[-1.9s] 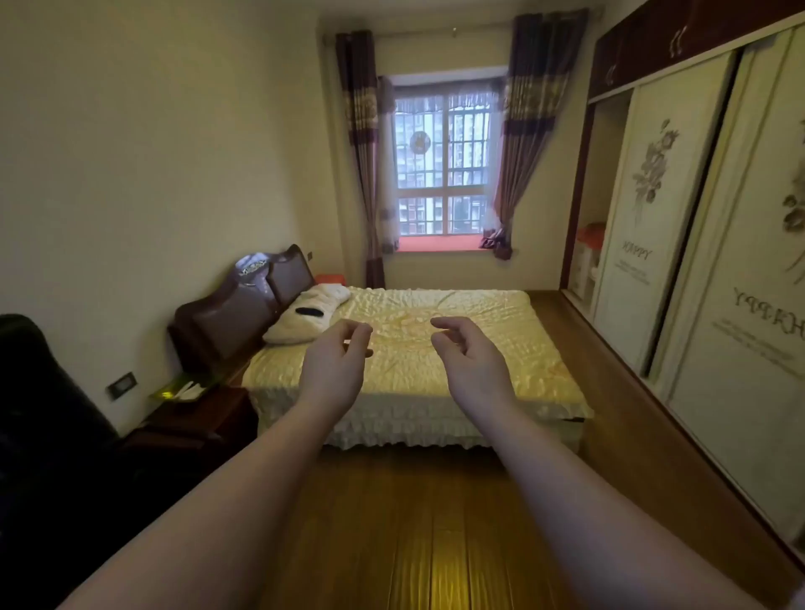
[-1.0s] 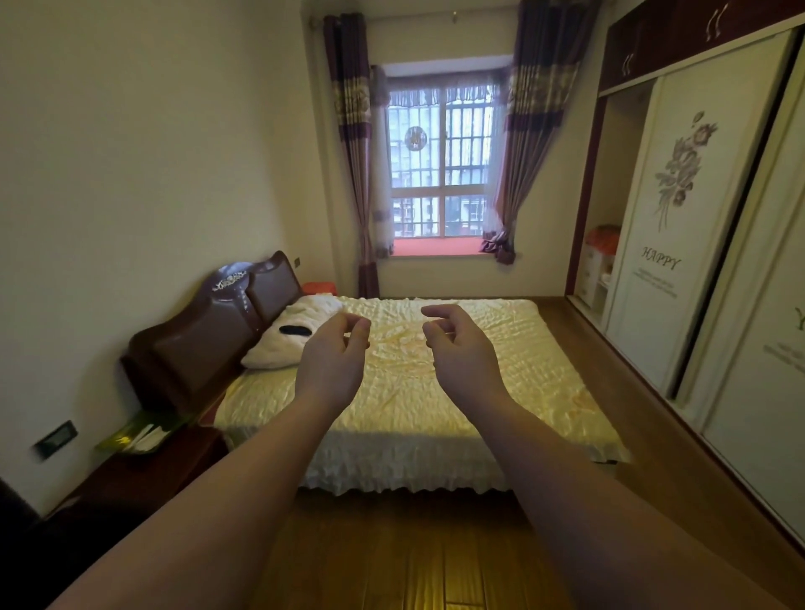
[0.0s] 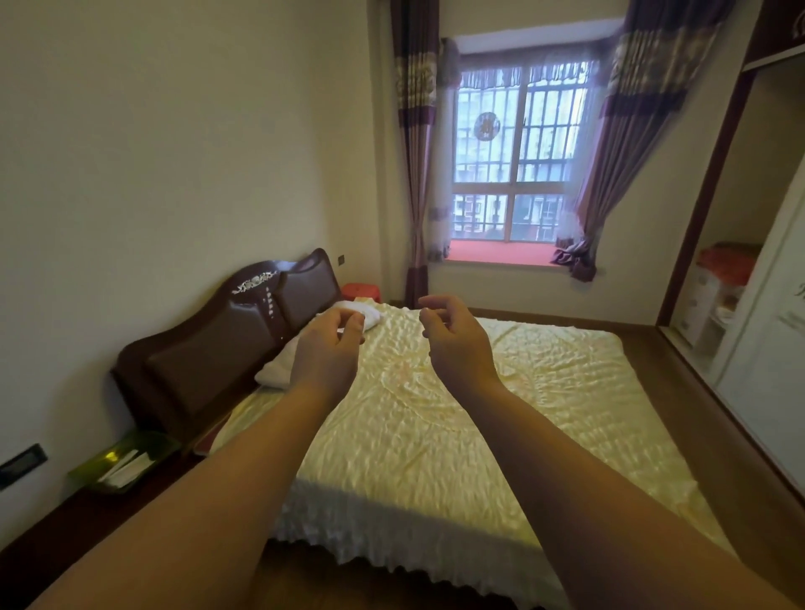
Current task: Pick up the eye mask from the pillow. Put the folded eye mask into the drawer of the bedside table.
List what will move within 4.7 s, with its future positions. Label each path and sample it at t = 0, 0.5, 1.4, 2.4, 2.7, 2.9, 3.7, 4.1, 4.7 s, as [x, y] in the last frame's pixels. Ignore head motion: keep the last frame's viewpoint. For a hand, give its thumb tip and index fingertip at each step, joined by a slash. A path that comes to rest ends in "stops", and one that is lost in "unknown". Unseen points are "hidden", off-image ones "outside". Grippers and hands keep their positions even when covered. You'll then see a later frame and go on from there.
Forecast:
black and pale blue eye mask: [320, 346] [320, 346] [320, 346] [320, 346] [320, 346] [320, 346] [321, 347] [324, 339] [326, 302]
left hand: [355, 314]/[367, 322] [319, 272]/[325, 275] [270, 247]/[274, 247] [295, 274]/[294, 279] [302, 291]/[299, 295] [306, 305]/[302, 306] [316, 343]/[311, 337] [315, 333]/[319, 332] [316, 299]/[319, 294]
right hand: [428, 309]/[419, 303] [376, 272]/[371, 267] [298, 245]/[293, 240] [308, 271]/[309, 266] [311, 281]/[315, 275] [312, 291]/[317, 287] [327, 318]/[331, 316] [330, 319]/[333, 318] [337, 299]/[343, 293]

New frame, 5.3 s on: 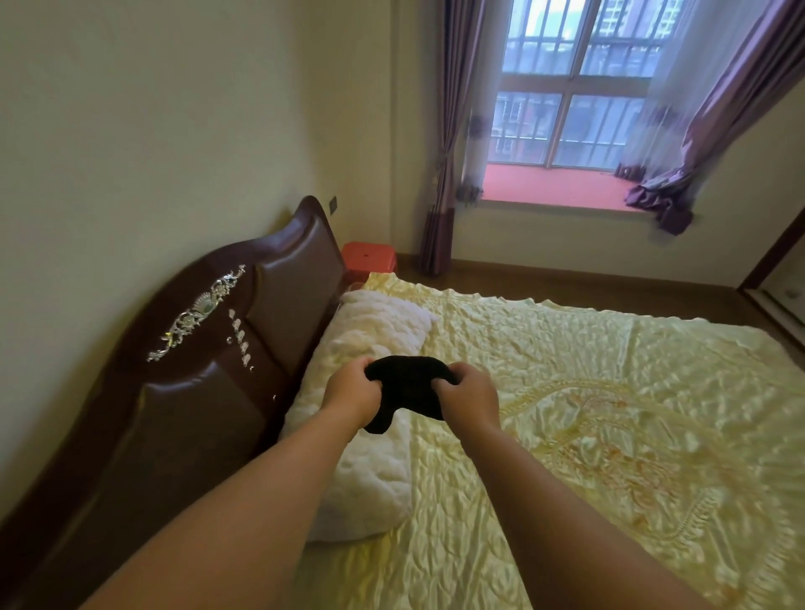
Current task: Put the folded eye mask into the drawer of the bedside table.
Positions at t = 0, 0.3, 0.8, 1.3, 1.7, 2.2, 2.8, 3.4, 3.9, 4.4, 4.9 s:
black and pale blue eye mask: [407, 386] [414, 374] [415, 354] [411, 363] [390, 373] [378, 414] outside hidden hidden outside outside
left hand: [375, 378]/[384, 367] [387, 358]/[393, 355] [421, 322]/[424, 340] [397, 348]/[406, 332] [373, 360]/[377, 347] [360, 419]/[366, 404] outside/[158, 598] unknown
right hand: [438, 381]/[433, 379] [435, 372]/[424, 377] [421, 360]/[401, 351] [418, 372]/[430, 355] [396, 386]/[408, 359] [391, 412]/[382, 403] outside unknown

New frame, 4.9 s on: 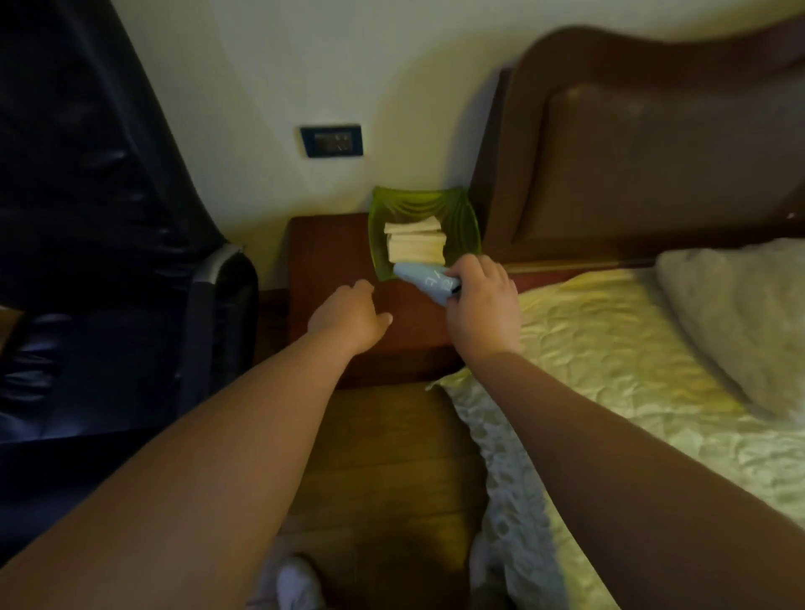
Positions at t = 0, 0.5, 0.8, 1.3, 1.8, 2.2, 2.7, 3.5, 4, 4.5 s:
black and pale blue eye mask: [429, 280] [419, 318] [412, 326] [416, 331] [423, 339] [415, 341] [415, 340] [433, 374] [411, 400] [415, 388]
wooden bedside table drawer: [390, 363] [390, 363] [390, 363] [383, 364] [386, 375] [383, 380] [384, 393] [383, 401] stops
left hand: [388, 312]/[367, 288] [389, 370]/[387, 369] [388, 367]/[384, 362] [385, 362]/[388, 359] [380, 380]/[385, 379] [379, 386]/[382, 383] [381, 415]/[384, 409] [404, 409]/[396, 401] [405, 390]/[401, 385] [397, 384]/[392, 382]
right hand: [455, 295]/[453, 282] [438, 324]/[436, 315] [431, 331]/[427, 323] [433, 334]/[430, 327] [439, 345]/[437, 336] [430, 345]/[428, 339] [430, 342]/[428, 338] [443, 377]/[446, 380] [423, 405]/[424, 396] [475, 409]/[474, 400]

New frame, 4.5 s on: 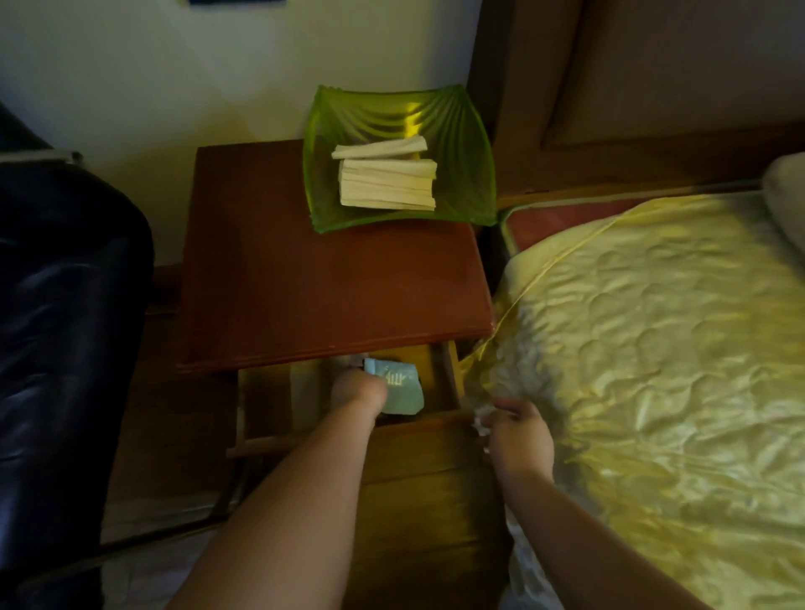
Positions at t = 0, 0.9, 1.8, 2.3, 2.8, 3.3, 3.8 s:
black and pale blue eye mask: [394, 386] [389, 440] [413, 355] [413, 355] hidden hidden hidden
wooden bedside table drawer: [350, 402] [356, 437] [357, 435] [360, 419] [351, 398] [352, 363] [356, 361]
left hand: [369, 381]/[362, 377] [371, 426]/[362, 419] [382, 400]/[388, 394] [406, 417]/[422, 432] [312, 453]/[297, 427] [295, 390]/[282, 355] [312, 394]/[299, 364]
right hand: [490, 416]/[488, 401] [448, 478]/[445, 483] [447, 475]/[447, 481] [454, 434]/[450, 442] [435, 395]/[439, 400] [427, 350]/[420, 332] [416, 339]/[417, 338]

